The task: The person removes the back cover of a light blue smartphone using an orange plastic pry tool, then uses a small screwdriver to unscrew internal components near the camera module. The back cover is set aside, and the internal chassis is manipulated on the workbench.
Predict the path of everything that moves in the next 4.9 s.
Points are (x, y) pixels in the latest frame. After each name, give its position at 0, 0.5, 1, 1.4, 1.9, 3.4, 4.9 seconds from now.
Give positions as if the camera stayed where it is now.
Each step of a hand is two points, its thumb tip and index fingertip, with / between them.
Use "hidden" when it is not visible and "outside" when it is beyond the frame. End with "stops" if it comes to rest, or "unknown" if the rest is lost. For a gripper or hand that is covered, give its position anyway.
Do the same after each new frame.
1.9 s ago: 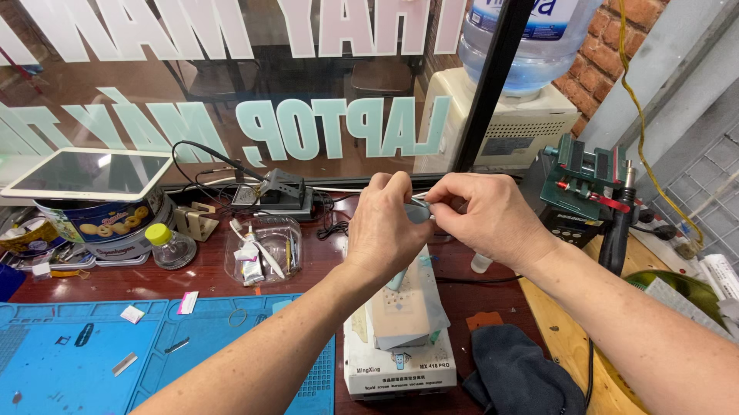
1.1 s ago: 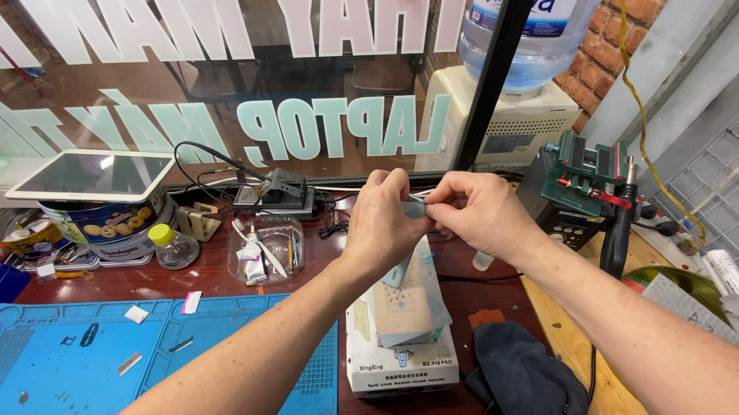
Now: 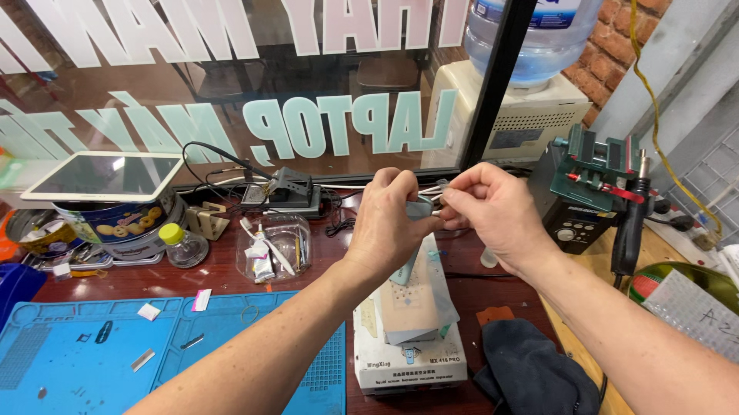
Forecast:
light blue smartphone: (411, 240) (408, 240) (407, 240) (407, 240) (407, 239) (405, 238) (373, 289)
thin metal blade: (434, 201) (424, 201) (423, 201) (428, 203) (423, 202) (426, 208) (451, 267)
left hand: (441, 225)/(409, 202) (431, 224)/(406, 205) (429, 225)/(408, 202) (429, 225)/(410, 206) (427, 227)/(412, 203) (432, 231)/(406, 201) (414, 282)/(408, 242)
right hand: (446, 190)/(447, 191) (438, 205)/(437, 198) (431, 211)/(431, 206) (440, 202)/(440, 200) (434, 208)/(430, 203) (438, 206)/(436, 208) (458, 263)/(454, 260)

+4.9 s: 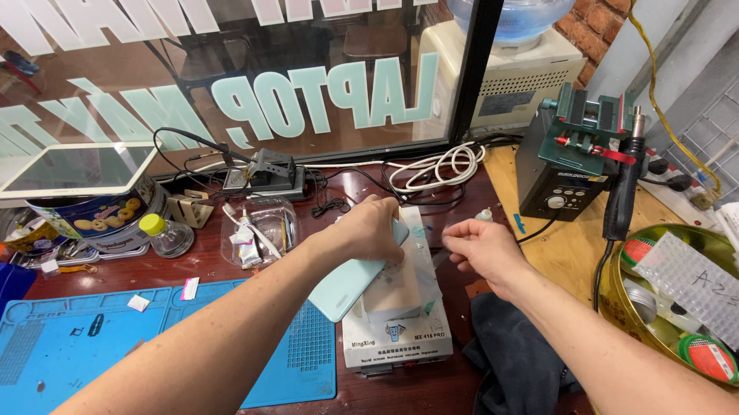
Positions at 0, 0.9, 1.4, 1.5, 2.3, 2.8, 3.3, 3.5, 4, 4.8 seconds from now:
light blue smartphone: (358, 272) (372, 280) stops
orange plastic pry card: (477, 289) (477, 289) (494, 288) (493, 288) (460, 243) (450, 238) (452, 233) (456, 237) (453, 234) (439, 235)
right hand: (446, 240)/(444, 237) (498, 276)/(511, 261) (490, 293)/(524, 278) (488, 297)/(516, 278) (447, 228)/(437, 207) (439, 221)/(435, 216) (447, 216)/(443, 212) (437, 211)/(436, 229) (444, 233)/(429, 228) (426, 233)/(420, 229)

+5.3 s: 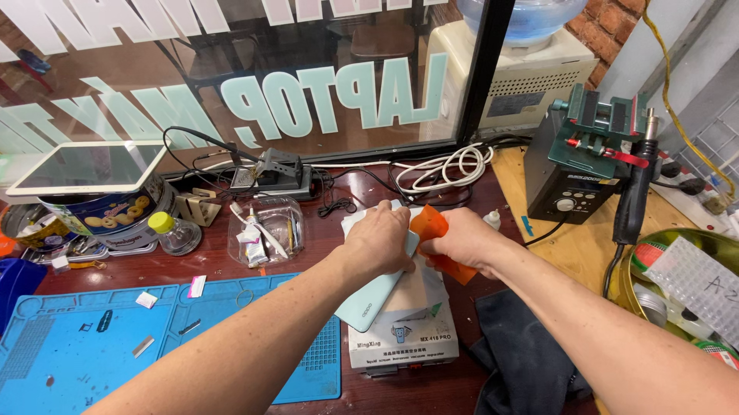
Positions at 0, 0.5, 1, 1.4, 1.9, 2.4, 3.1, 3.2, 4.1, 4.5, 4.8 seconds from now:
light blue smartphone: (376, 281) (376, 274) (375, 266) (394, 244) (392, 245) (393, 246) (395, 248) (393, 247) (394, 248) (393, 247) (398, 234)
orange plastic pry card: (443, 243) (444, 246) (438, 257) (453, 242) (452, 245) (451, 248) (451, 254) (450, 253) (444, 264) (444, 264) (449, 249)
left hand: (411, 273)/(402, 225) (392, 282)/(364, 231) (376, 308)/(347, 274) (399, 281)/(370, 256) (395, 295)/(368, 265) (396, 294)/(368, 269) (398, 296)/(370, 270) (397, 297)/(369, 271) (396, 295)/(369, 270) (397, 294)/(368, 263) (407, 269)/(374, 240)
right hand: (423, 249)/(420, 243) (424, 245)/(422, 240) (415, 252)/(413, 249) (432, 230)/(430, 232) (428, 236)/(427, 241) (425, 241)/(428, 245) (423, 247)/(426, 252) (422, 247)/(425, 252) (416, 255)/(417, 260) (416, 255)/(416, 260) (423, 241)/(422, 242)

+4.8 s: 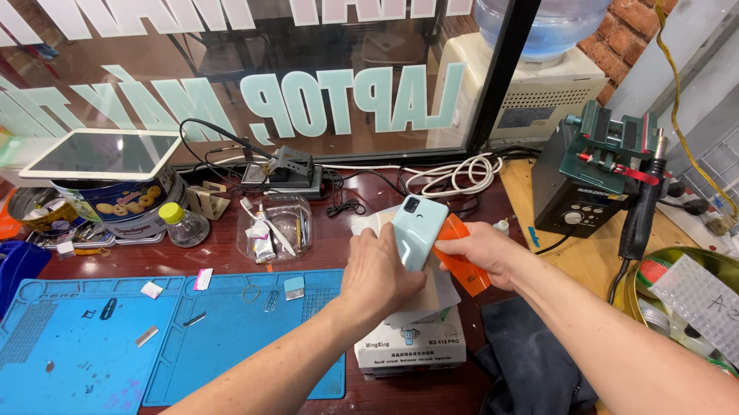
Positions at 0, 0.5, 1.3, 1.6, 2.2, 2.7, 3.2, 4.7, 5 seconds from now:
left hand: (422, 271)/(389, 241) (421, 299)/(395, 260) (419, 299)/(394, 262) (419, 299)/(394, 261) (418, 299)/(396, 249) (407, 295)/(389, 258) (408, 299)/(392, 251) (413, 300)/(393, 246) (413, 299)/(392, 244)

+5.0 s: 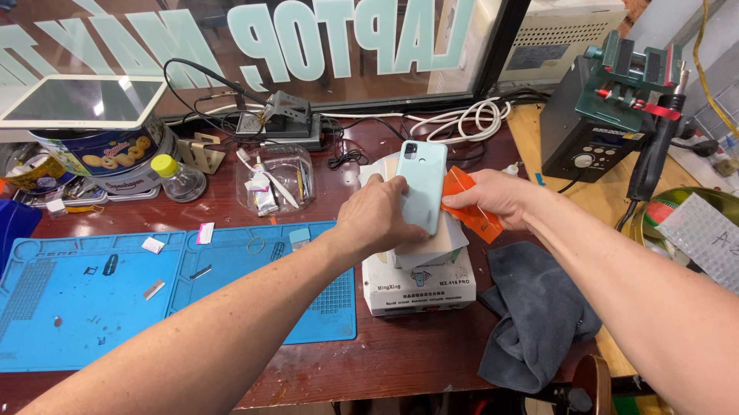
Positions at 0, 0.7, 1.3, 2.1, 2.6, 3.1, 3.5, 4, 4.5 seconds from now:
light blue smartphone: (419, 188) (420, 187) (420, 187) (421, 183) (419, 182) (417, 174) stops
orange plastic pry card: (472, 204) (472, 207) (470, 209) (469, 206) (467, 204) (477, 192) stops
small clear dropper bottle: (510, 171) (510, 171) (510, 171) (506, 180) (511, 149) (483, 166) (482, 167) (483, 167) (514, 135)
left hand: (422, 241)/(399, 189) (424, 241)/(400, 189) (424, 241)/(400, 190) (441, 233)/(403, 205) (441, 225)/(405, 206) (428, 218)/(400, 213) stops
right hand: (444, 201)/(442, 202) (445, 204)/(441, 204) (445, 201)/(441, 201) (501, 192)/(515, 163) (505, 160)/(509, 126) (495, 181)/(474, 155) (493, 182)/(471, 158) (488, 184)/(470, 158) (517, 138)/(506, 111)

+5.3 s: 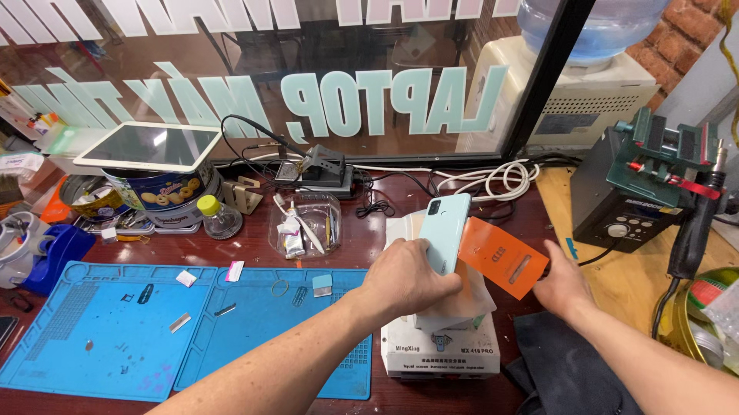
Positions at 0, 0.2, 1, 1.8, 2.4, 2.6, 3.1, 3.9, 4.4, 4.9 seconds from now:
light blue smartphone: (442, 236) (442, 236) (446, 243) (447, 247) stops
orange plastic pry card: (502, 258) (503, 258) (511, 265) (502, 279) (505, 279) (506, 277) (505, 283) (503, 288) (503, 291) (503, 295)
left hand: (449, 284)/(423, 272) (449, 284)/(423, 272) (454, 288)/(426, 272) (460, 298)/(429, 272) (449, 308)/(426, 264) (447, 318)/(424, 266) (456, 305)/(429, 246) (453, 308)/(427, 259) (452, 309)/(428, 266) (455, 312)/(427, 267)
right hand: (539, 274)/(551, 239) (572, 233)/(577, 217) (494, 254)/(494, 253) (470, 262)/(468, 259) (480, 244)/(472, 257) (478, 256)/(475, 260) (472, 266)/(473, 266) (468, 273)/(468, 273) (468, 277)/(469, 276) (468, 281)/(467, 280)

